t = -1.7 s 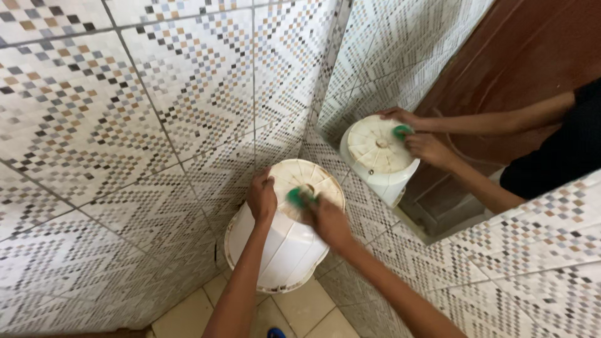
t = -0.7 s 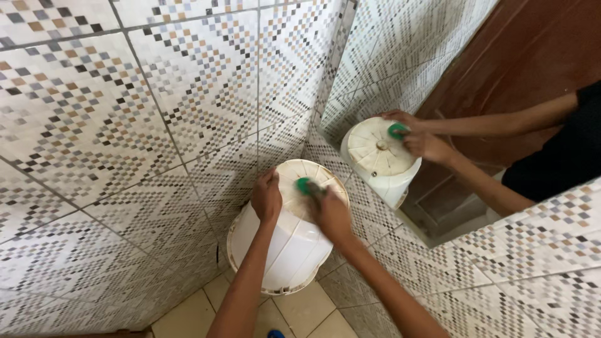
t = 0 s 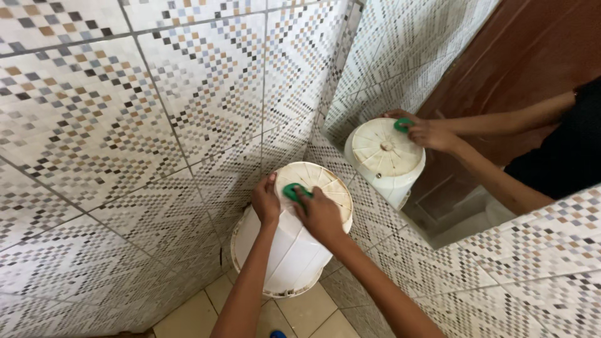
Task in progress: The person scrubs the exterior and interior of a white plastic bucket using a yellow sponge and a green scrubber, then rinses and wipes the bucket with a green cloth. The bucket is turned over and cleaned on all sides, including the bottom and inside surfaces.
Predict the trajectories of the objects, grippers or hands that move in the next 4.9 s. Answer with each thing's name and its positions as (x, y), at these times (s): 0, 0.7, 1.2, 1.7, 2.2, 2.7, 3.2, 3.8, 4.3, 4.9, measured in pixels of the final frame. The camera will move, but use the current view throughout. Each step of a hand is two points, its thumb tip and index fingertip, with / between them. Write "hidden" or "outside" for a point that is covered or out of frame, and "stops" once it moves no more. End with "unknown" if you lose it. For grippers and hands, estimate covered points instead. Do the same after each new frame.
green scrub brush: (295, 192) (289, 166) (284, 170) (282, 174) (322, 168) (327, 170) (343, 188) (325, 205) (306, 218) (314, 193)
left hand: (273, 174)/(275, 177) (268, 179)/(273, 176) (266, 181)/(271, 179) (265, 179)/(270, 179) (277, 182)/(270, 179) (275, 185)/(270, 176) (274, 184)/(271, 177) (274, 186)/(270, 179) (269, 188)/(270, 180) (267, 191)/(267, 182)
right hand: (295, 208)/(298, 189) (286, 177)/(291, 159) (280, 182)/(286, 164) (281, 187)/(287, 172) (320, 175)/(328, 167) (324, 178)/(328, 172) (338, 198)/(348, 185) (322, 216)/(332, 200) (302, 232)/(312, 215) (308, 206)/(318, 188)

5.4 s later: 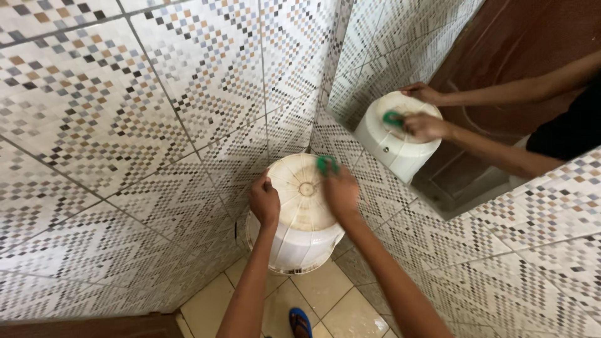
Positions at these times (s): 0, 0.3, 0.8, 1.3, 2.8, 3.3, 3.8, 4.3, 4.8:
green scrub brush: (327, 166) (337, 214) (304, 208) (318, 208) (280, 217) (317, 230) (343, 219) (340, 188) (342, 191)
right hand: (326, 176)/(331, 157) (336, 231)/(343, 208) (301, 225)/(308, 203) (318, 227)/(319, 199) (281, 236)/(283, 212) (317, 248)/(318, 225) (339, 232)/(346, 211) (334, 199)/(344, 180) (338, 208)/(344, 185)

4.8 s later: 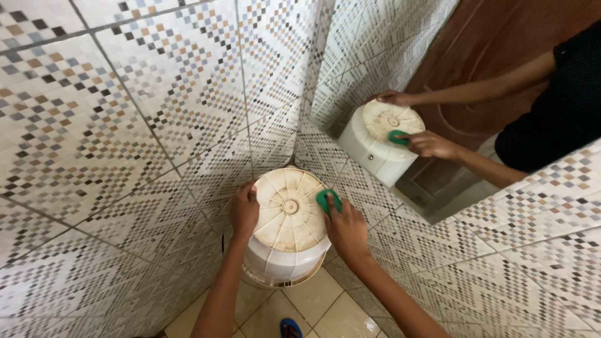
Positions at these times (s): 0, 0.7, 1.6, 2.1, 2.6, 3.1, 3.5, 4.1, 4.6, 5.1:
green scrub brush: (328, 201) (319, 177) (333, 207) (325, 232) (299, 247) (282, 245) (288, 248) (263, 244) (256, 242) (263, 246)
right hand: (325, 218)/(330, 195) (318, 189)/(320, 170) (337, 220)/(337, 199) (336, 245)/(331, 220) (301, 265)/(303, 240) (285, 267)/(287, 240) (287, 265)/(286, 240) (268, 262)/(260, 238) (260, 259)/(252, 237) (268, 263)/(259, 239)

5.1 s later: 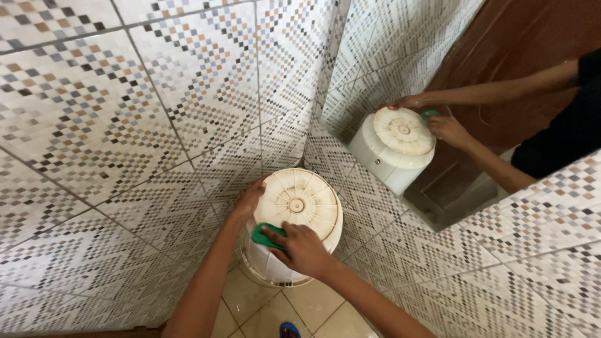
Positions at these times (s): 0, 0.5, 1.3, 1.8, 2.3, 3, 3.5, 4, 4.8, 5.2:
green scrub brush: (268, 236) (265, 195) (278, 169) (290, 173) (280, 197) (315, 177) (316, 183) (325, 200) (290, 230) (287, 227)
left hand: (263, 183)/(268, 176) (223, 187)/(258, 181) (251, 193)/(261, 190) (260, 190)/(256, 187) stops
right hand: (271, 252)/(264, 230) (266, 211)/(266, 188) (277, 183)/(278, 163) (289, 188)/(291, 168) (284, 209)/(284, 189) (314, 189)/(318, 168) (315, 198)/(318, 178) (323, 214)/(327, 193) (293, 247)/(290, 223) (296, 235)/(291, 216)

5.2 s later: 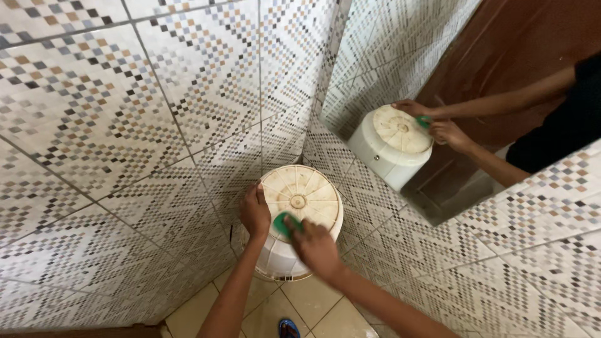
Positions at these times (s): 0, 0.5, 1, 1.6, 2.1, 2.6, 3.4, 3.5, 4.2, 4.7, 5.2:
green scrub brush: (287, 224) (303, 198) (275, 205) (276, 194) (272, 189) (273, 190) (297, 193) (285, 183) (284, 173) (291, 165) (303, 166)
left hand: (260, 187)/(258, 186) (259, 187)/(258, 185) (245, 187)/(259, 181) (236, 189)/(258, 181) (239, 187)/(259, 183) (238, 186)/(257, 181) (259, 186)/(258, 184) stops
right hand: (296, 232)/(291, 213) (304, 215)/(302, 193) (278, 220)/(275, 198) (279, 211)/(274, 189) (278, 205)/(269, 183) (280, 205)/(271, 185) (300, 207)/(297, 187) (285, 194)/(283, 175) (284, 186)/(285, 166) (290, 176)/(294, 158) (302, 178)/(305, 158)

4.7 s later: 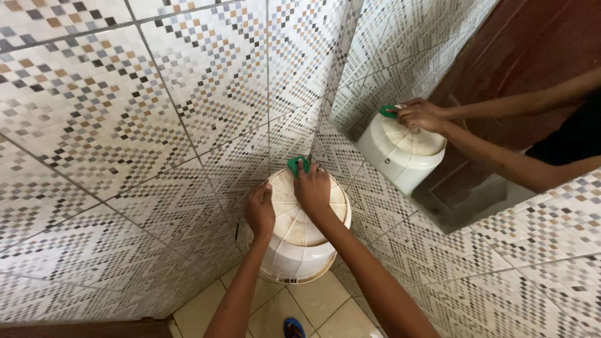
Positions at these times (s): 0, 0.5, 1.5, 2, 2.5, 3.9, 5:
green scrub brush: (299, 165) (311, 167) (288, 167) (315, 168) (330, 178) (345, 204) (348, 210)
right hand: (297, 177)/(302, 159) (309, 180)/(313, 159) (288, 180)/(291, 160) (315, 181)/(319, 164) (331, 192)/(337, 171) (354, 221)/(347, 195) (363, 226)/(349, 205)

